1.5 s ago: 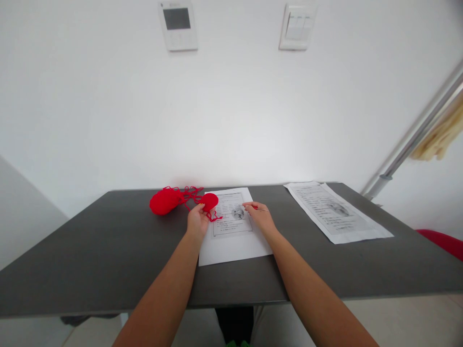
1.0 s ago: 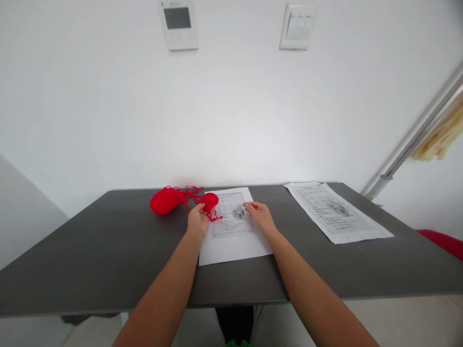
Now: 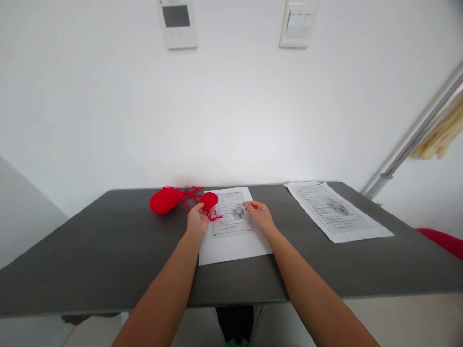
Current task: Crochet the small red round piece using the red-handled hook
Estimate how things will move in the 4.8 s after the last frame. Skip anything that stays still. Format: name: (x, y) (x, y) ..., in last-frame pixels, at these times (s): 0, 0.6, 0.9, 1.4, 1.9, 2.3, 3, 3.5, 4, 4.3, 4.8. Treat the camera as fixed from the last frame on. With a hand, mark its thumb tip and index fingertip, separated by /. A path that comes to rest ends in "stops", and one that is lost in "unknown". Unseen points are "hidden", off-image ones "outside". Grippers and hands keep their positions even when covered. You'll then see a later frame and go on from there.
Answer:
red-handled crochet hook: (254, 205) (241, 212) (243, 213) (243, 213) (243, 213) hidden hidden hidden hidden hidden (267, 199)
stack of printed pattern sheets: (332, 209) (332, 209) (332, 209) (319, 208) (284, 205) (242, 215) (243, 215) (243, 216) (230, 216) (225, 218) (230, 223)
left hand: (205, 205)/(203, 200) (205, 204)/(203, 198) (205, 204)/(204, 197) (205, 204)/(204, 197) (205, 204)/(203, 198) (204, 201)/(206, 196) (213, 202)/(211, 200) (213, 202)/(210, 201) (211, 201)/(209, 199) (213, 203)/(212, 201) (215, 204)/(213, 204)
right hand: (247, 206)/(242, 206) (250, 214)/(240, 202) (274, 205)/(281, 196) (281, 205)/(286, 198) (258, 193)/(258, 186) (254, 203)/(256, 200) (255, 209)/(265, 202) (254, 211)/(263, 204) (248, 208)/(239, 206) (242, 218)/(234, 215) (268, 206)/(264, 201)

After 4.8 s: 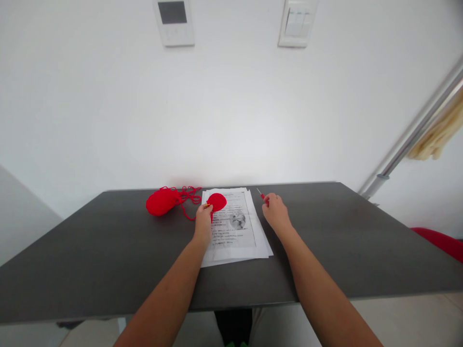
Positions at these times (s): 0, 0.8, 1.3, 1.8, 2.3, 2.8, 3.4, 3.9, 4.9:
red-handled crochet hook: (265, 200) (243, 208) (243, 207) (243, 208) (243, 208) (243, 208) (243, 208) (243, 208) hidden
right hand: (266, 207)/(263, 202) (239, 216)/(236, 213) stops

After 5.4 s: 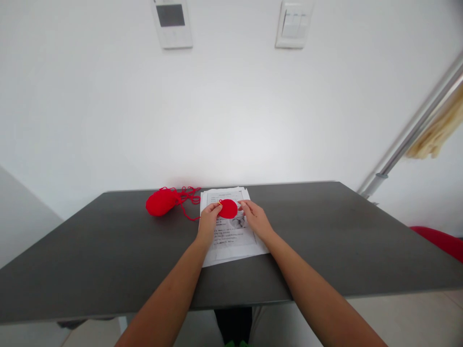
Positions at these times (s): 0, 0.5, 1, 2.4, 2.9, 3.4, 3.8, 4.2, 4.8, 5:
small red round crochet piece: (227, 208) (233, 210) (234, 211) (236, 214) stops
left hand: (224, 206)/(224, 205) (223, 203)/(222, 204) (227, 206)/(227, 215) stops
right hand: (242, 204)/(236, 206) (239, 208)/(239, 210) (234, 211)/(231, 210) (234, 213)/(230, 213) (233, 214)/(230, 214) (234, 215)/(231, 216) stops

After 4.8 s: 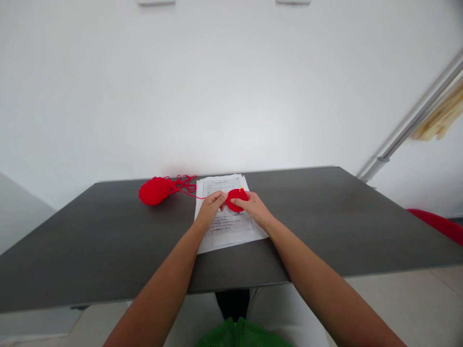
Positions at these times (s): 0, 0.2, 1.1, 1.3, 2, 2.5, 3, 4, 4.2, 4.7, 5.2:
small red round crochet piece: (237, 200) (237, 201) (239, 200) (234, 204) (229, 204) (223, 197) (220, 185) (220, 185) (220, 188) (225, 190) (225, 191)
red-handled crochet hook: hidden hidden hidden hidden hidden hidden (247, 198) (244, 195) (243, 194) (246, 179) (255, 187)
left hand: (227, 194)/(224, 206) (227, 194)/(225, 205) (229, 197)/(228, 203) (230, 197)/(227, 200) (227, 194)/(226, 198) (221, 189)/(220, 192) (214, 180)/(215, 182) (215, 181)/(214, 180) (217, 182)/(216, 180) (222, 184)/(220, 182) (224, 185)/(224, 182)
right hand: (231, 200)/(230, 202) (231, 201)/(231, 203) (232, 202)/(234, 205) (228, 206)/(231, 207) (233, 196)/(231, 203) (232, 196)/(229, 195) (154, 277)/(165, 265) (243, 196)/(245, 196) (246, 194)/(246, 196) (248, 178)/(243, 177) (241, 178)/(235, 181)

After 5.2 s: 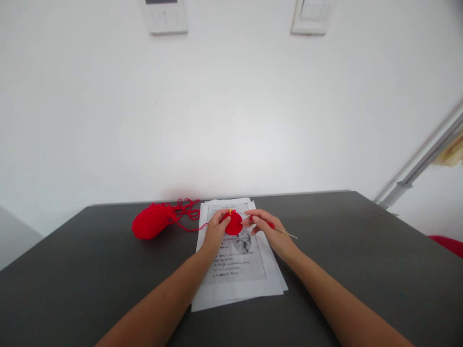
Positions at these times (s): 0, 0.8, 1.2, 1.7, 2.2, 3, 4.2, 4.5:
small red round crochet piece: (233, 224) (238, 229) (241, 231) (247, 232) (249, 235) (244, 233) (237, 232) (235, 231)
red-handled crochet hook: (270, 225) (268, 221) (260, 232) (266, 228) (268, 227) (266, 232) (268, 229) (270, 230)
left hand: (231, 216)/(231, 211) (238, 220)/(238, 218) (241, 222)/(237, 222) (243, 227)/(245, 218) (234, 219)/(238, 219) stops
right hand: (254, 214)/(246, 215) (249, 214)/(247, 215) (248, 224)/(244, 222) (249, 221)/(251, 222) (249, 223)/(251, 223) (250, 224)/(249, 227) stops

